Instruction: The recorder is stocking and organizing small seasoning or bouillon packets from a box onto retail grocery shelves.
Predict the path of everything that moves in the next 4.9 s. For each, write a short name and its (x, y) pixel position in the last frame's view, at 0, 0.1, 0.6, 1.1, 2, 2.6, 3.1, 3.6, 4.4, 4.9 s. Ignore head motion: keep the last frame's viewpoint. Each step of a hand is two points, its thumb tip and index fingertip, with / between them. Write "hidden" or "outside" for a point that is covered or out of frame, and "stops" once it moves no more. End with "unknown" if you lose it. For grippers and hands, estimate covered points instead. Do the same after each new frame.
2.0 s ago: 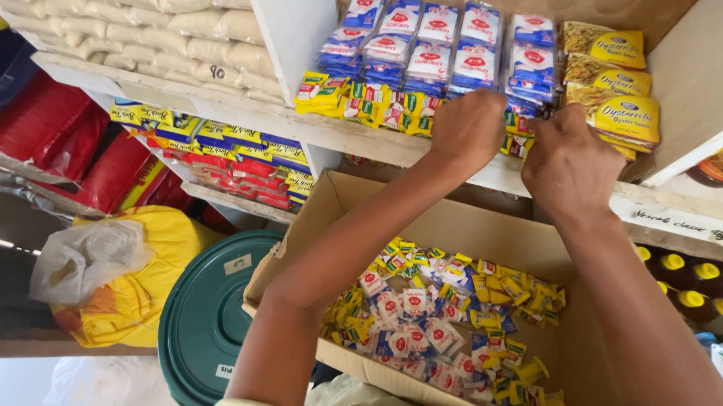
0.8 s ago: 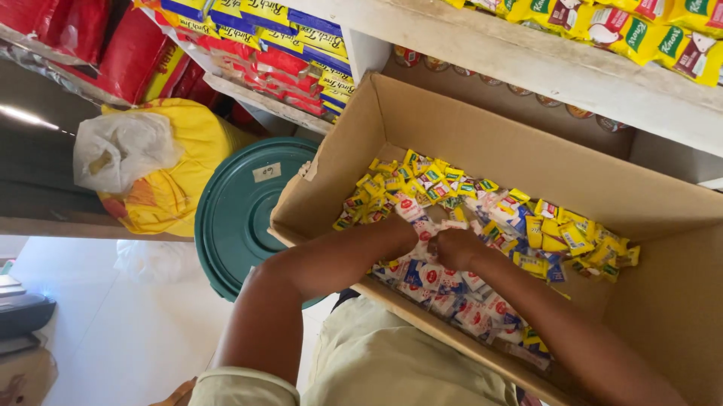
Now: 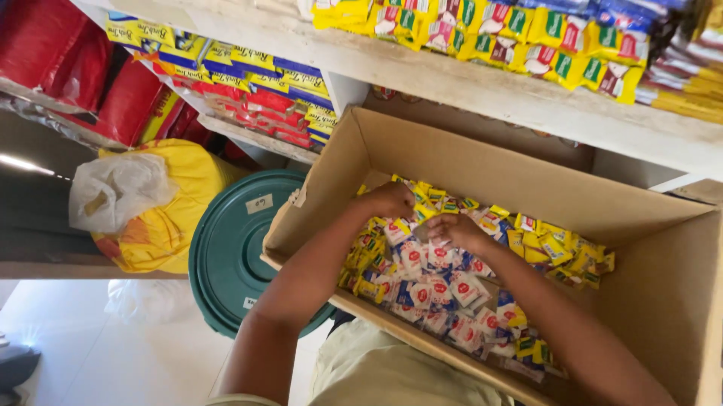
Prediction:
yellow Knorr cube packet: (423, 209) (421, 199) (429, 182) (434, 166) (637, 35) (627, 39) (631, 37) (636, 51) stops
left hand: (412, 218)/(403, 214) (418, 198)/(409, 199) (428, 187)/(427, 181) (420, 163)/(415, 167) (617, 31)/(586, 56) (594, 34)/(580, 20) (598, 28)/(589, 15) (520, 178)/(496, 165) (395, 230)/(399, 222) (390, 228)/(392, 221)
right hand: (439, 230)/(426, 230) (439, 225)/(432, 214) (441, 194)/(439, 192) (447, 168)/(450, 180) (672, 40)/(667, 65) (656, 40)/(677, 51) (663, 35)/(682, 50) (549, 135)/(551, 137) (430, 280)/(427, 270) (422, 274)/(423, 266)

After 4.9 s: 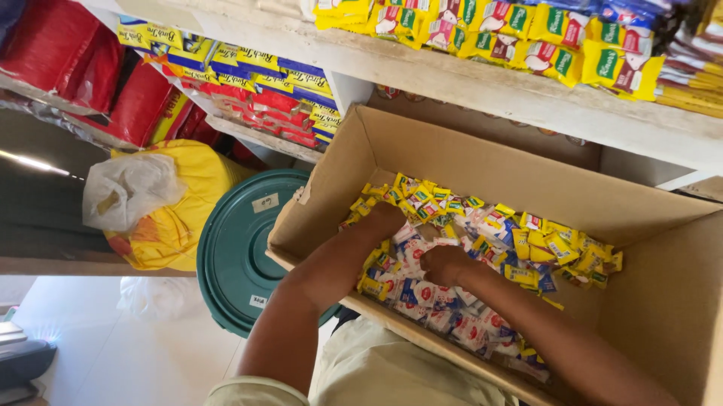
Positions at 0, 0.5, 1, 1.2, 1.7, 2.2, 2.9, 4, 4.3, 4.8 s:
yellow Knorr cube packet: hidden (431, 197) (441, 182) (439, 174) (473, 93) outside (633, 1) (641, 10) (647, 12) (635, 27)
left hand: (394, 234)/(396, 227) (424, 192)/(423, 192) (430, 183)/(425, 184) (428, 174)/(422, 177) (441, 102)/(437, 113) outside/(598, 5) outside/(593, 20) (614, 59)/(616, 22) (631, 63)/(651, 7) (459, 161)/(446, 158)
right hand: (427, 280)/(428, 272) (438, 213)/(435, 217) (451, 192)/(452, 197) (452, 181)/(450, 188) (512, 107)/(501, 109) outside/(698, 15) outside/(704, 1) (651, 58)/(676, 13) (664, 49)/(689, 9) (452, 212)/(452, 190)

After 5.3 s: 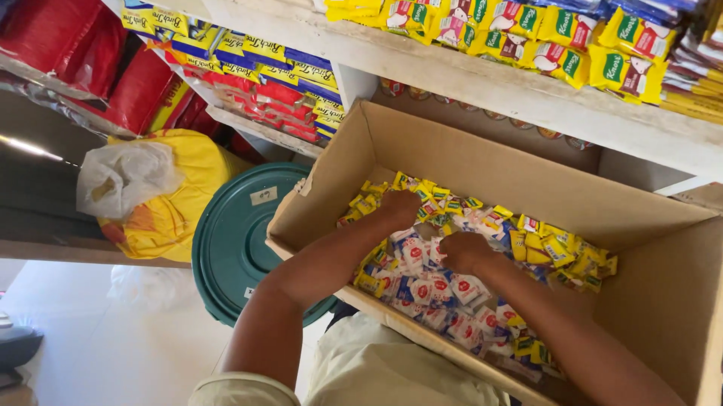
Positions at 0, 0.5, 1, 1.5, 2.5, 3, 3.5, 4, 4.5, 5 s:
yellow Knorr cube packet: hidden hidden hidden (442, 193) outside outside (587, 9) (592, 8) (570, 12) (570, 12)
left hand: (409, 213)/(412, 209) (401, 217)/(404, 211) (399, 216)/(400, 209) (435, 187)/(433, 186) outside outside/(545, 9) outside/(545, 6) outside (528, 99)/(491, 99) (418, 224)/(419, 214)
right hand: (445, 263)/(449, 256) (437, 270)/(438, 266) (437, 251)/(436, 237) (449, 203)/(449, 208) outside/(616, 19) outside/(642, 7) (622, 9)/(637, 12) (624, 3)/(645, 8) (505, 157)/(510, 156) (446, 274)/(453, 269)

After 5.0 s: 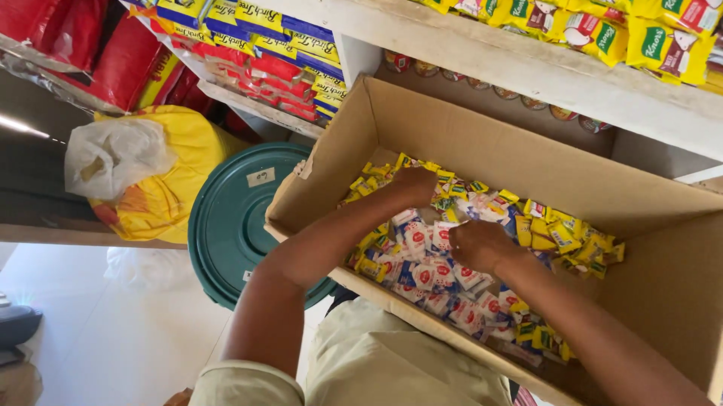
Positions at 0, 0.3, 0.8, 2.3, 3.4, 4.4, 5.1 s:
yellow Knorr cube packet: hidden hidden hidden (458, 156) outside outside (607, 7)
left hand: (422, 202)/(423, 192) (397, 214)/(402, 202) (379, 234)/(385, 220) (442, 150)/(439, 155) outside outside (450, 182)/(441, 182)
right hand: (452, 253)/(459, 247) (447, 272)/(450, 263) (427, 280)/(430, 270) (466, 169)/(462, 170) outside outside (482, 203)/(480, 201)

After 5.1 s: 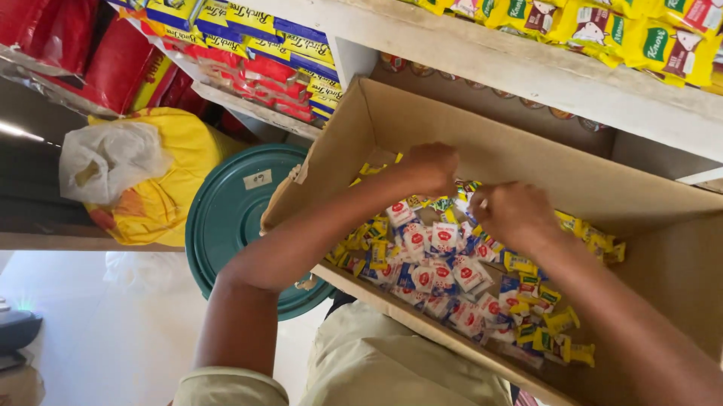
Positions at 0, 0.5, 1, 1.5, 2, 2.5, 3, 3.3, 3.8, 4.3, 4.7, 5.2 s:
yellow Knorr cube packet: hidden hidden hidden (427, 184) (465, 140) outside outside outside outside outside outside outside
left hand: (445, 190)/(435, 190) (422, 179)/(428, 173) (420, 180)/(419, 180) (419, 174)/(415, 172) (447, 128)/(449, 125) outside outside outside outside outside (461, 142)/(446, 138) (421, 198)/(421, 193)
right hand: (477, 213)/(475, 210) (454, 242)/(455, 234) (452, 237)/(453, 230) (442, 192)/(442, 184) (495, 142)/(487, 152) outside outside outside outside outside (521, 109)/(527, 105) (453, 232)/(458, 229)

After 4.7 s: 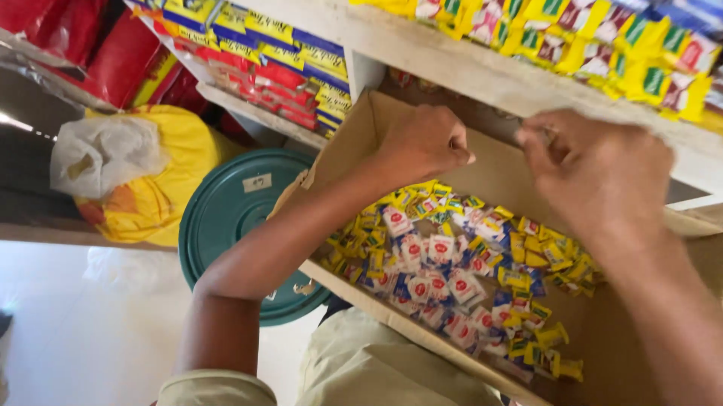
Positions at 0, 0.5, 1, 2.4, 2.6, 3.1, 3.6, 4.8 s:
yellow Knorr cube packet: hidden hidden (435, 228) (492, 86) outside (551, 6) (546, 16) (558, 16)
left hand: (470, 158)/(456, 154) (421, 211)/(420, 207) (418, 222)/(418, 214) (466, 70)/(453, 84) outside/(504, 2) outside/(508, 13) (519, 3)/(501, 18) (535, 37)/outside
right hand: (532, 131)/(538, 127) (452, 245)/(456, 242) (440, 249)/(441, 239) (527, 100)/(517, 118) (598, 8)/(591, 38) (576, 19)/(592, 25) (568, 24)/outside (605, 3)/outside

